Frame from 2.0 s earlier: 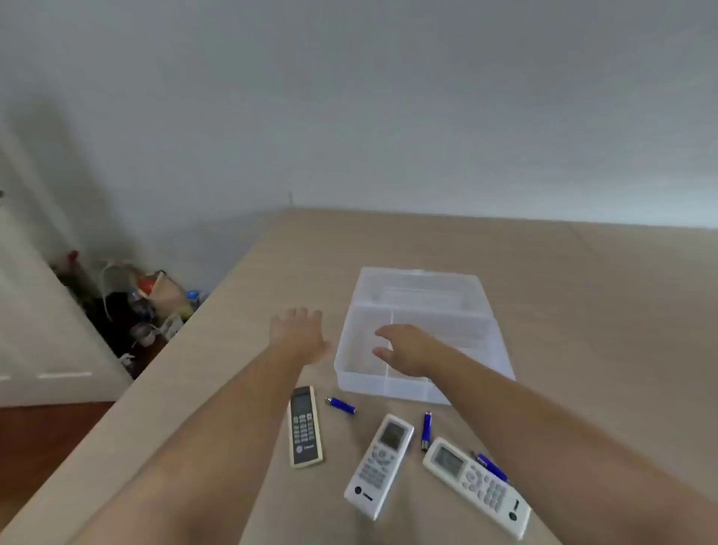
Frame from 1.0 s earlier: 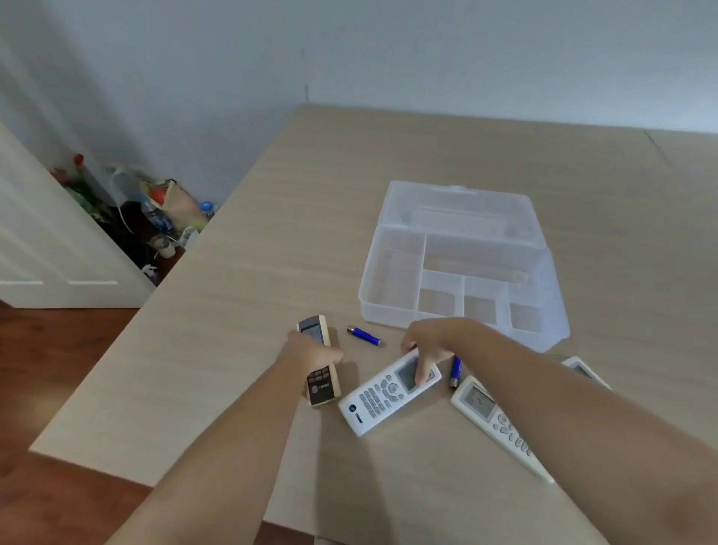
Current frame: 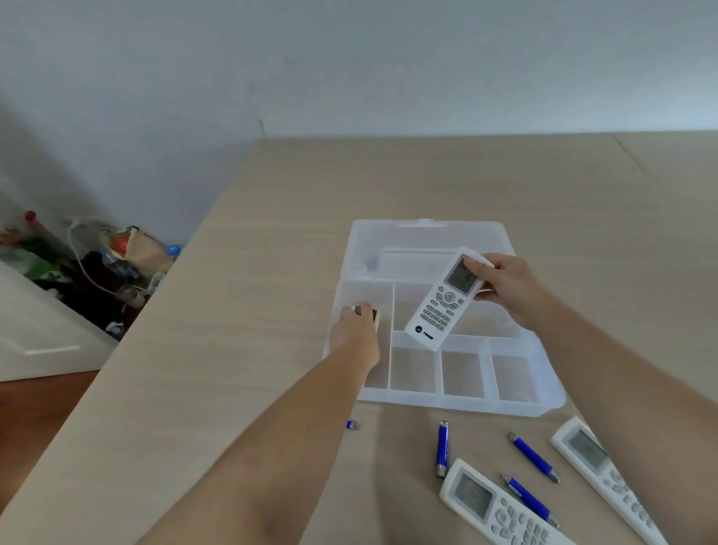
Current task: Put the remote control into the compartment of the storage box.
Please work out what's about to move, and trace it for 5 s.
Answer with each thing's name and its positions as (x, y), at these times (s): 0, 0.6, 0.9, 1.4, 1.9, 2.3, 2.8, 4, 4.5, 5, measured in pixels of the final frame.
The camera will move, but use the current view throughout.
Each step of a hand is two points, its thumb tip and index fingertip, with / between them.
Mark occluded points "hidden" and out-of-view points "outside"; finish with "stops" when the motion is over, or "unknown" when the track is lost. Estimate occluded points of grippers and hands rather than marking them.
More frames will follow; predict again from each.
black and cream remote control: (368, 323) (362, 343) (360, 345) (358, 339) stops
white remote control: (449, 299) (443, 305) (456, 295) (450, 308) (435, 310) (451, 324) stops
white remote control: (503, 517) (503, 517) (503, 517) (503, 517) (503, 517) (503, 517) (511, 525) (380, 342) (397, 279) (453, 294)
white remote control: (611, 478) (611, 478) (611, 478) (611, 478) (611, 478) (611, 478) (632, 502) (485, 304) (444, 297) (459, 318)
left hand: (364, 349)/(360, 304) (363, 366)/(339, 296) (366, 367)/(342, 296) (383, 347)/(389, 359) (381, 346)/(386, 355) (418, 333)/(413, 317) (486, 539)/(471, 470) (426, 328)/(391, 303) (432, 273)/(420, 250) (482, 315)/(488, 275)
right hand: (464, 262)/(461, 269) (460, 270)/(458, 278) (482, 264)/(478, 272) (480, 308)/(472, 302) (444, 325)/(474, 311) (490, 289)/(499, 283) (574, 458)/(594, 440) (514, 292)/(507, 293) (472, 305)/(483, 312) (537, 306)/(543, 293)

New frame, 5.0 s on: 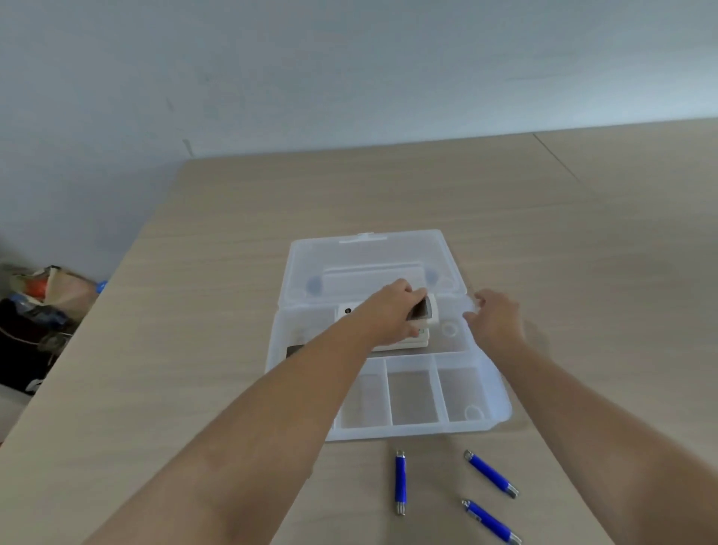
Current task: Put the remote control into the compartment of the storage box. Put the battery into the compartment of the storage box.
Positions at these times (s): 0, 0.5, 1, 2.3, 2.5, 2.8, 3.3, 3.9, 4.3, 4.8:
white remote control: (385, 312) (372, 320) (373, 322) (383, 327) stops
blue battery: (284, 478) (284, 478) (284, 478) (355, 419) (373, 402) (408, 383) (413, 371) (461, 401) (469, 403) (472, 400)
blue battery: (401, 483) (401, 483) (401, 483) (435, 417) (456, 381) (468, 382) (473, 391) (479, 403) stops
left hand: (417, 330)/(420, 286) (395, 330)/(404, 307) (389, 325)/(386, 297) (362, 414)/(356, 415) (374, 392)/(369, 403) (409, 371)/(407, 382) (413, 364)/(414, 367) (460, 373)/(458, 382) (460, 380)/(456, 388) (456, 372)/(469, 381)
right hand: (470, 311)/(476, 295) (465, 321)/(467, 313) (460, 304)/(472, 303) (430, 408)/(435, 418) (454, 379)/(452, 373) (470, 374)/(455, 360) (475, 386)/(469, 385) (490, 385)/(494, 371) (492, 385)/(498, 374) (492, 381)/(498, 376)

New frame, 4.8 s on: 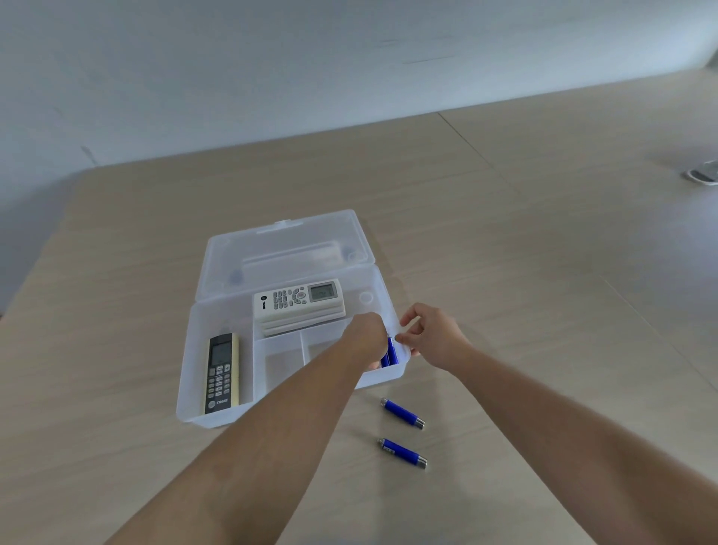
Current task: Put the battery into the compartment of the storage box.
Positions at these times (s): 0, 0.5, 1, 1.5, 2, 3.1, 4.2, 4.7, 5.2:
blue battery: (403, 414) (403, 414) (416, 397) (379, 336) (376, 354) hidden hidden hidden (374, 356)
blue battery: (403, 453) (403, 453) (400, 432) (345, 340) (333, 329) (386, 360) (389, 359) (386, 361) (366, 358)
left hand: (372, 334)/(378, 337) (389, 432)/(390, 415) (387, 428)/(382, 425) (340, 323)/(334, 322) (329, 314)/(324, 312) (374, 332)/(371, 331) (388, 345)/(378, 347) (385, 360)/(380, 346) (279, 243)/(282, 253)
right hand: (400, 334)/(404, 329) (407, 401)/(409, 401) (416, 404)/(410, 394) (375, 333)/(372, 317) (375, 351)/(370, 339) (400, 326)/(396, 319) (398, 325)/(395, 313) (398, 325)/(394, 315) (392, 254)/(393, 272)

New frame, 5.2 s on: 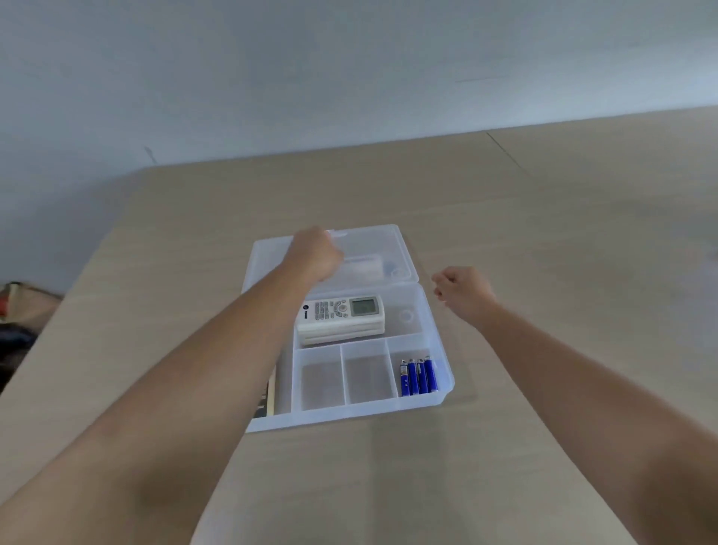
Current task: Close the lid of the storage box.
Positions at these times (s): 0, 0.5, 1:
clear plastic storage box lid: (332, 260) (326, 260) (324, 240)
left hand: (328, 255)/(330, 266) (251, 273)/(241, 294) (196, 251)/(243, 262)
right hand: (440, 276)/(438, 293) (413, 276)/(410, 277) (430, 228)/(405, 239)

